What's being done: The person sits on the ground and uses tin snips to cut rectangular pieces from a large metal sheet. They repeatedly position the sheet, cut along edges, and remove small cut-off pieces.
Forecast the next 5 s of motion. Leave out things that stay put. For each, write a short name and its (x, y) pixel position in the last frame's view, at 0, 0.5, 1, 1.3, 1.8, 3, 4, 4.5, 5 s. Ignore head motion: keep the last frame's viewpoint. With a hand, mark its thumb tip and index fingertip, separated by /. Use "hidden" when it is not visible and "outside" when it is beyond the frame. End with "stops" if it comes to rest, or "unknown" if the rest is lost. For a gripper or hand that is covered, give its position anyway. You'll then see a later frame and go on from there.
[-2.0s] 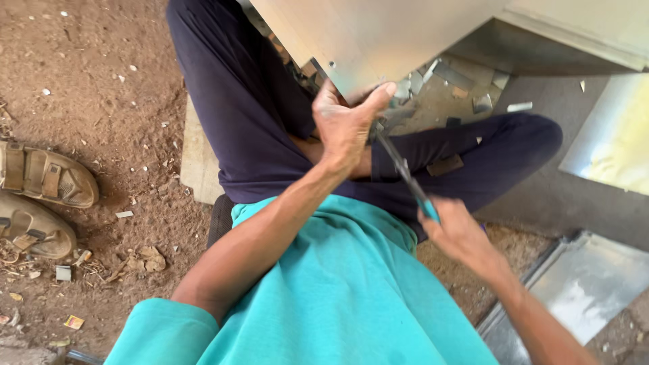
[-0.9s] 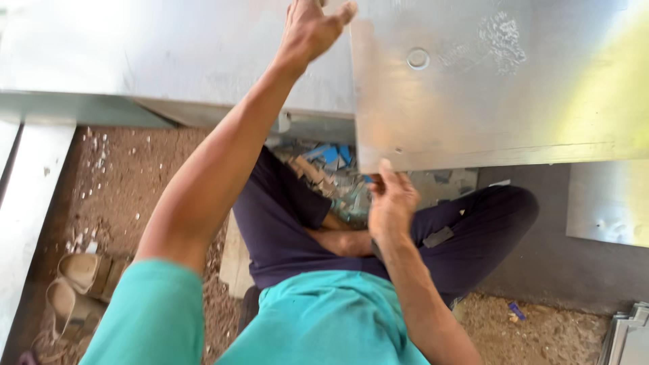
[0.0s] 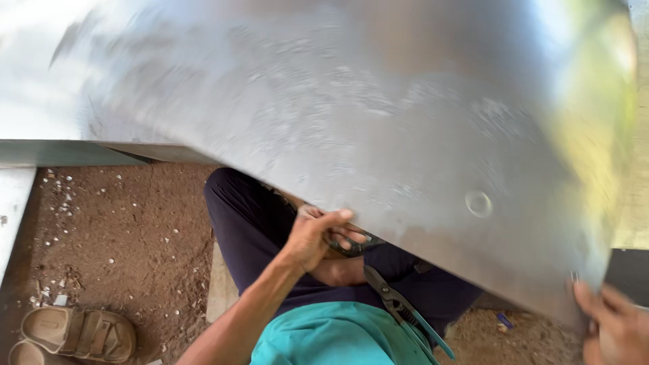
large metal sheet with ring mark: (375, 127) (295, 92) (333, 86) (333, 86) (333, 86) (333, 86) hidden hidden hidden
large plain metal sheet: (635, 193) (635, 193) (635, 193) outside outside (526, 160) (361, 140) (367, 157) (370, 164)
small dark notched metal template: (423, 267) (423, 267) (423, 267) (423, 267) (423, 267) (423, 267) (475, 248) (505, 238) (531, 250)
left hand: (348, 212)/(351, 220) (303, 161)/(290, 167) (333, 148)/(334, 112) (426, 211)/(438, 204) (562, 134)/(542, 157) (391, 133)/(380, 127) (419, 212)/(469, 186) (421, 204)/(469, 193) (418, 207)/(464, 194)
right hand: (573, 273)/(580, 259) (509, 154)/(544, 122) (574, 211)/(601, 219) (564, 251)/(560, 257) outside (558, 345)/(542, 343) (456, 281)/(448, 272) (504, 240)/(510, 232) (539, 252)/(531, 244)

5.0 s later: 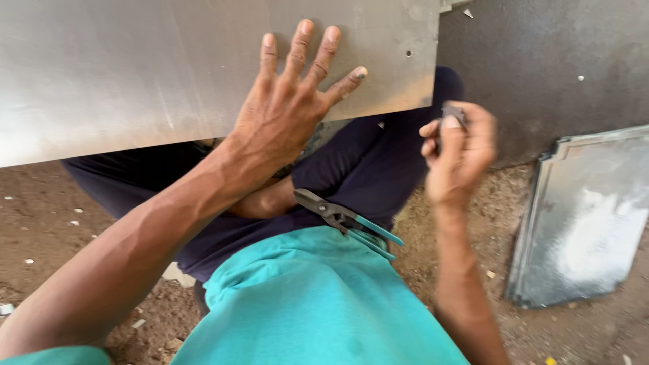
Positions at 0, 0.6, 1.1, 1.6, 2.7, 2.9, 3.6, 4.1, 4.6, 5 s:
tin snips with teal handles: (342, 217) (342, 217) (342, 217) (335, 220) (259, 212) (286, 196) (331, 188) (316, 179) (314, 179) (337, 155)
large plain metal sheet: (213, 66) (204, 74) (188, 77) (217, 108) (186, 151) (166, 177) (197, 131) (193, 131) (183, 128) (161, 116)
small dark notched metal template: (453, 116) (378, 118) (395, 143) (406, 152) stops
left hand: (310, 105)/(361, 69) (332, 108)/(376, 60) (321, 118)/(344, 79) (219, 149)/(224, 127) (231, 220)/(240, 208) (176, 214)/(198, 200) (302, 134)/(322, 142) (294, 142)/(307, 140) (295, 143)/(306, 142) (294, 140)/(311, 146)
right hand: (459, 125)/(451, 114) (350, 117)/(356, 109) (391, 154)/(400, 132) (388, 241)/(392, 229) (356, 210)/(347, 201) (372, 202)/(366, 194) (337, 242)/(325, 211) (325, 231)/(321, 220) (323, 214)/(321, 205) (356, 186)/(359, 181)

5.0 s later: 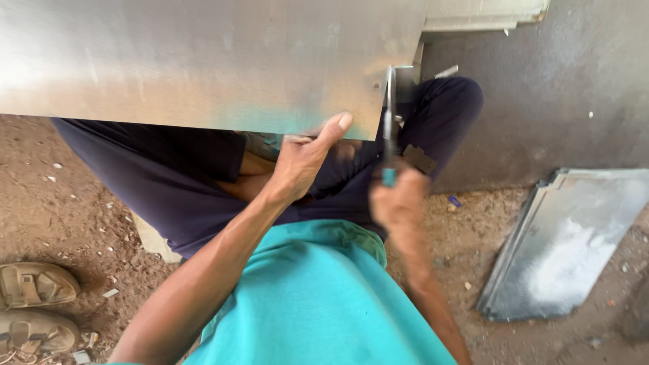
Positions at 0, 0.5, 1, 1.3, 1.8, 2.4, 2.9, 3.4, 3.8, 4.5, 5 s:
tin snips with teal handles: (389, 142) (398, 174) (434, 172) (399, 140) (402, 136) (401, 173) (362, 146) (360, 138) (361, 136) (387, 156) (404, 152)
large plain metal sheet: (218, 61) (187, 35) (211, 41) (253, 29) (279, 37) (249, 66) (269, 58) (283, 53) (287, 51) (231, 65) (244, 65)
left hand: (345, 118)/(353, 128) (451, 50)/(463, 44) (336, 103)/(339, 107) (409, 81)/(404, 77) (430, 78)/(421, 77) (264, 122)/(267, 111) (288, 135)/(259, 95) (299, 137)/(278, 97) (301, 155)/(298, 128) (376, 93)/(373, 86) (365, 92)/(363, 85)
right hand: (381, 176)/(382, 172) (384, 212)/(381, 207) (399, 208)/(392, 199) (369, 189)/(357, 162) (365, 176)/(356, 163) (425, 218)/(411, 199) (414, 169)/(391, 154) (412, 154)/(410, 155) (408, 154)/(404, 151) (372, 204)/(359, 187) (385, 197)/(377, 189)

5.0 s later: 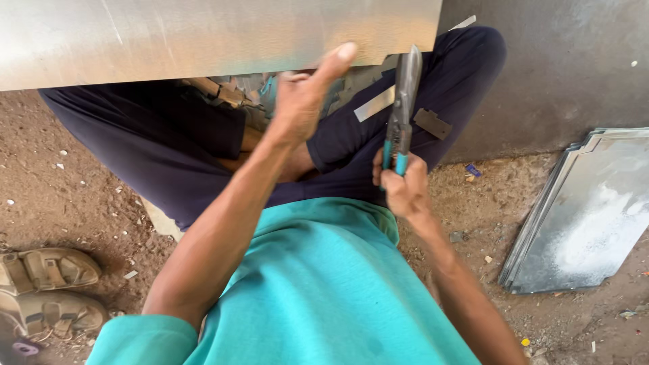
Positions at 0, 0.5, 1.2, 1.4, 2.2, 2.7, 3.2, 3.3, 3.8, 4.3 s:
tin snips with teal handles: (401, 124) (391, 123) (377, 115) (375, 113) (413, 104) (365, 107) (404, 131) (411, 152) (361, 139) (346, 98)
large plain metal sheet: (213, 36) (199, 50) (219, 38) (223, 40) (218, 33) (213, 30) (192, 27) (193, 28) (206, 28) (218, 30)
left hand: (351, 57)/(351, 50) (329, 66)/(338, 61) (373, 51)/(373, 44) (372, 59)/(366, 58) (346, 52)/(348, 49) (365, 42)/(365, 38) (386, 44)/(375, 58) (369, 57)/(367, 49) (197, 58)/(215, 57) (221, 56)/(254, 60)
right hand: (383, 174)/(375, 165) (400, 175)/(390, 159) (350, 175)/(343, 157) (349, 157)/(344, 155) (434, 149)/(431, 147) (335, 163)/(330, 160) (397, 177)/(394, 171) (392, 186)/(386, 181) (371, 188)/(362, 175) (370, 146)/(361, 137)

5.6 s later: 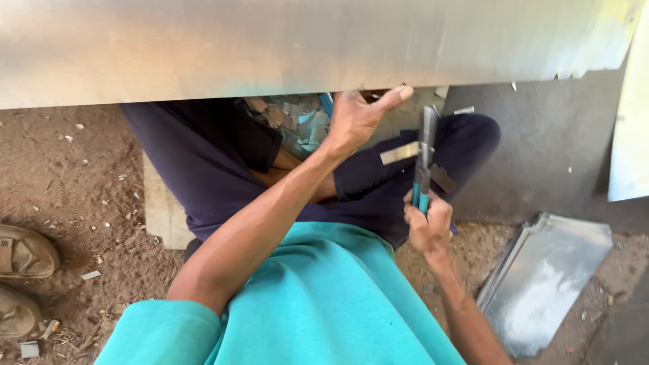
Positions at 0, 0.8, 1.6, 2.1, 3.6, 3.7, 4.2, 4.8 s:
tin snips with teal handles: (424, 167) (399, 158) (362, 108) (359, 142) (380, 211) stops
large plain metal sheet: (314, 46) (224, 49) (208, 64) (201, 86) (208, 63) (208, 63) (293, 65) (372, 49)
small dark notched metal template: (442, 178) (442, 178) (442, 178) (442, 178) (412, 140) (382, 100) (424, 149) (438, 160)
left hand: (413, 85)/(401, 84) (191, 92)/(204, 90) (219, 94)/(240, 85) (318, 91)/(328, 88) (319, 141)/(311, 113) (231, 129)/(201, 111) (257, 135)/(255, 130) (412, 126)/(399, 119)
right hand: (409, 199)/(405, 196) (388, 200)/(380, 196) (372, 149)/(367, 144) (337, 193)/(337, 192) (414, 135)/(411, 126) (388, 104)/(389, 92) (427, 140)/(434, 130) (466, 150)/(454, 142)

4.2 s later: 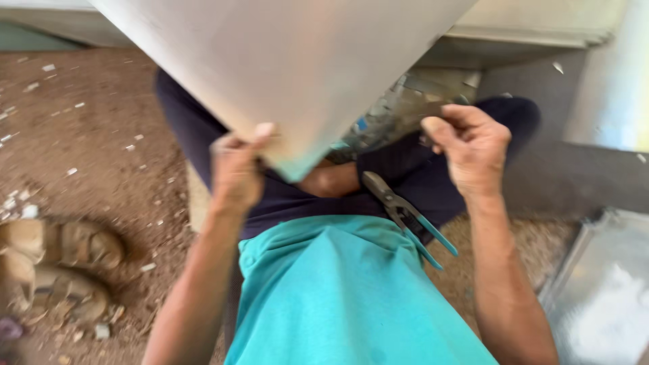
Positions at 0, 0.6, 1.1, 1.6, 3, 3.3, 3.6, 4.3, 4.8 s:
tin snips with teal handles: (403, 213) (403, 213) (403, 213) (403, 213) (454, 224) (452, 199) (456, 192) (391, 184) (352, 157)
large plain metal sheet: (294, 66) (363, 43) (354, 40) (340, 31) (401, 60) (402, 64) (398, 64) (320, 41) (294, 42)
small dark notched metal template: (430, 137) (445, 146) (505, 100) (447, 132) (440, 177) stops
left hand: (268, 132)/(267, 129) (412, 113)/(401, 109) (410, 107)/(404, 129) (415, 101)/(412, 97) (481, 143)/(477, 140) (481, 142)/(479, 138) (479, 139)/(477, 138) (257, 101)/(252, 100) (279, 132)/(284, 132)
right hand: (428, 126)/(435, 115) (469, 132)/(456, 125) (508, 113)/(502, 105) (486, 102)/(469, 99) (445, 262)/(429, 234) (439, 239)/(429, 219) (449, 232)/(439, 229) (413, 223)/(397, 210) (363, 197)/(350, 183)

